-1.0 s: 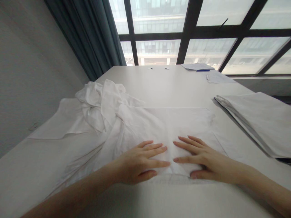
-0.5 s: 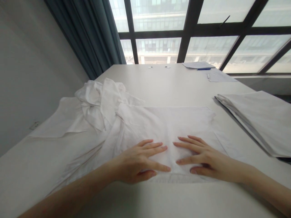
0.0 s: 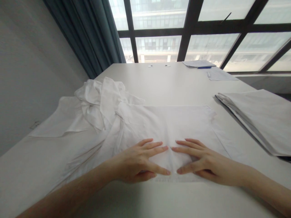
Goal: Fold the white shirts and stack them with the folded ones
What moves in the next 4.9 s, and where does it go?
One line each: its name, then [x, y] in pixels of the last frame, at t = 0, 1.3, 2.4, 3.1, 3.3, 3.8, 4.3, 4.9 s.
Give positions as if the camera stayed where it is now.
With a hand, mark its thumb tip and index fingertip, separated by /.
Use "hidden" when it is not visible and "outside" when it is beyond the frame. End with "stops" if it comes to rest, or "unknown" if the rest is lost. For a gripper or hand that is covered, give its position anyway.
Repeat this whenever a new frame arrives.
left hand: [154, 173]/[168, 175] [158, 185]/[172, 160] [149, 143]/[148, 126] [131, 136]/[133, 125] [143, 129]/[145, 120] [162, 126]/[160, 113] [140, 121]/[140, 111] [139, 121]/[142, 113]
right hand: [192, 171]/[178, 174] [188, 163]/[174, 156] [188, 163]/[174, 155] [191, 162]/[176, 150] [186, 140]/[174, 133] [177, 124]/[172, 115] [204, 115]/[204, 107] [214, 111]/[214, 106]

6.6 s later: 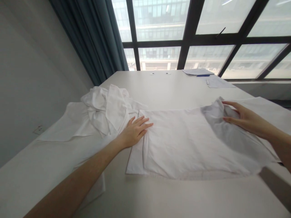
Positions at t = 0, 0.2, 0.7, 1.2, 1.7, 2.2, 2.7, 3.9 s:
white shirt: hidden [190, 142] [160, 143] [158, 136] [154, 140] [160, 141] [159, 141] [173, 128]
left hand: [145, 129]/[153, 125] [147, 130]/[154, 126] [135, 114]/[142, 110] [138, 113]/[137, 107] [142, 117]/[141, 103] [143, 122]/[144, 111] [144, 121]/[144, 111] [139, 116]/[141, 108]

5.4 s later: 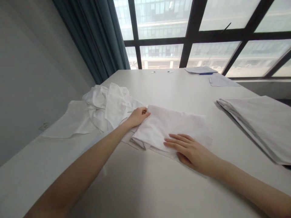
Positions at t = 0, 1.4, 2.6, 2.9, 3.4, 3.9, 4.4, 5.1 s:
white shirt: [174, 128] [173, 132] [173, 133] [172, 133] [172, 134] [173, 134] [171, 134] [168, 148]
left hand: [151, 113]/[150, 115] [148, 118]/[150, 110] [153, 153]/[157, 154] [157, 159]/[154, 157] [157, 160]/[151, 158] [147, 146]/[140, 152] [138, 120]/[141, 111] [139, 120]/[143, 119]
right hand: [179, 153]/[164, 146] [172, 155]/[169, 153] [181, 158]/[173, 156] [181, 160]/[181, 159] [190, 136]/[185, 130] [194, 126]/[192, 117] [194, 125]/[197, 110] [195, 123]/[194, 114]

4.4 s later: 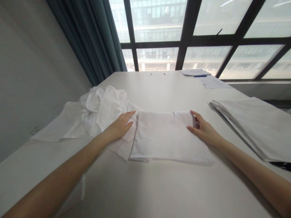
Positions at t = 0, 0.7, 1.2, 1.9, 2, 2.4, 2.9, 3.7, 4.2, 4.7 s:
white shirt: [167, 136] [163, 150] [163, 149] [159, 150] stops
left hand: [133, 122]/[137, 113] [135, 122]/[139, 121] [137, 122]/[142, 118] [138, 120]/[147, 116] [145, 125]/[152, 119] [151, 134]/[152, 121] [135, 130]/[140, 122] [132, 130]/[137, 121] [133, 128]/[138, 121] [133, 130]/[138, 123]
right hand: [188, 126]/[191, 112] [189, 124]/[188, 115] [188, 119]/[187, 115] [169, 127]/[165, 121] [167, 130]/[163, 122] [170, 133]/[169, 121] [169, 147]/[163, 135] [166, 176]/[159, 172] [169, 171]/[159, 167] [173, 175]/[162, 172]

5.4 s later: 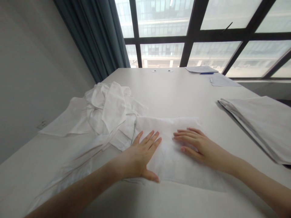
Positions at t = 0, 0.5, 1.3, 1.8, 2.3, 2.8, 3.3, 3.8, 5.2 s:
left hand: [159, 184]/[162, 142] [143, 128]/[149, 123] [140, 114]/[147, 116] [141, 121]/[147, 116] [141, 117]/[145, 118] [146, 114]/[146, 117] [145, 118]/[145, 118] [146, 117]/[145, 116] [147, 118]/[143, 121]
right hand: [181, 149]/[172, 139] [188, 130]/[184, 119] [158, 121]/[162, 120] [159, 119]/[163, 119] [158, 117]/[164, 122] [157, 121]/[163, 121] [161, 116]/[169, 122] [157, 120]/[157, 120] [156, 118]/[163, 124]

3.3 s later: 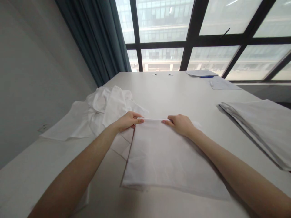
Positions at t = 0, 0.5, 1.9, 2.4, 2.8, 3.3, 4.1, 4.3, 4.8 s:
white shirt: [167, 154] [167, 154] [167, 156] [168, 156] [168, 156] [167, 156] [166, 154] [167, 154] [168, 148]
left hand: [146, 122]/[146, 122] [147, 121]/[146, 120] [148, 122]/[144, 125] [143, 117]/[146, 120] [141, 123]/[147, 120] [141, 122]/[144, 125] [145, 121]/[141, 125] [145, 121]/[142, 125] [149, 125]/[152, 120]
right hand: [162, 120]/[170, 125] [158, 124]/[158, 124] [157, 121]/[164, 128] [158, 121]/[164, 128] [158, 122]/[164, 128] [157, 123]/[163, 128] [168, 123]/[178, 126] [181, 127]/[188, 129] [182, 126]/[177, 121]

